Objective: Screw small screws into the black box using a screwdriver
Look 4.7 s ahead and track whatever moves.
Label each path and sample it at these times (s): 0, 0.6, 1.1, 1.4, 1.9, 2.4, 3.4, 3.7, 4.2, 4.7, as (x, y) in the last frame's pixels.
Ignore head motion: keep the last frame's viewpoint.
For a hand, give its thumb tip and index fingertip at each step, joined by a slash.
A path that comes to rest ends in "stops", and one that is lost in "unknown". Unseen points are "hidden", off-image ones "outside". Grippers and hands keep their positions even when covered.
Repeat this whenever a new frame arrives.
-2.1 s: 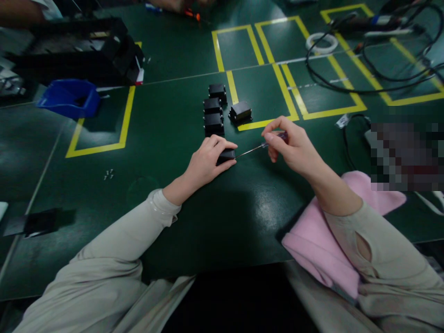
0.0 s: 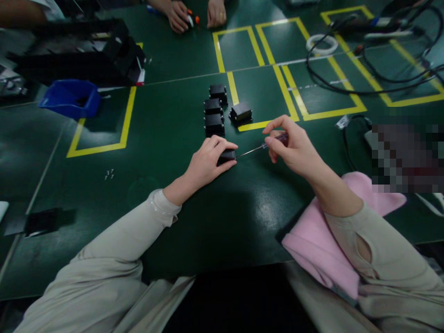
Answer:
right hand: (260, 140)/(266, 136) (262, 137)/(267, 140) (261, 139)/(268, 141) (260, 140)/(267, 137) (261, 139)/(267, 138) (259, 137)/(270, 139) (259, 139)/(270, 144) (260, 139)/(267, 140) stops

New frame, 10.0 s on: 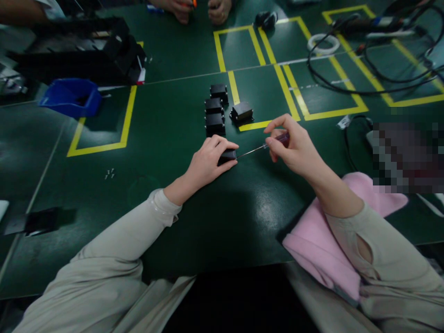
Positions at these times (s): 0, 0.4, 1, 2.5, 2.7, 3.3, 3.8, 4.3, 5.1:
purple-handled screwdriver: (265, 146) (265, 145) (264, 146) (265, 145) (264, 145) (265, 146) (265, 145) (264, 145) (253, 138)
right hand: (261, 141)/(268, 136) (259, 141)/(268, 134) (261, 137)/(269, 141) (263, 136)/(271, 141) (262, 139)/(269, 137) (262, 138)/(268, 139) (262, 137)/(268, 140) (263, 138)/(272, 141) (244, 122)/(259, 132)

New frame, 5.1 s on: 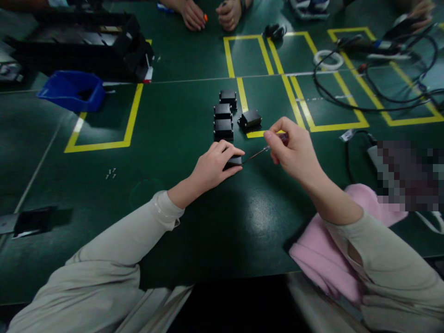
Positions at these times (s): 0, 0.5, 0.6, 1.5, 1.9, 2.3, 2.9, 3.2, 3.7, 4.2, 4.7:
right hand: (260, 133)/(272, 142) (266, 137)/(272, 145) (268, 139)/(269, 143) stops

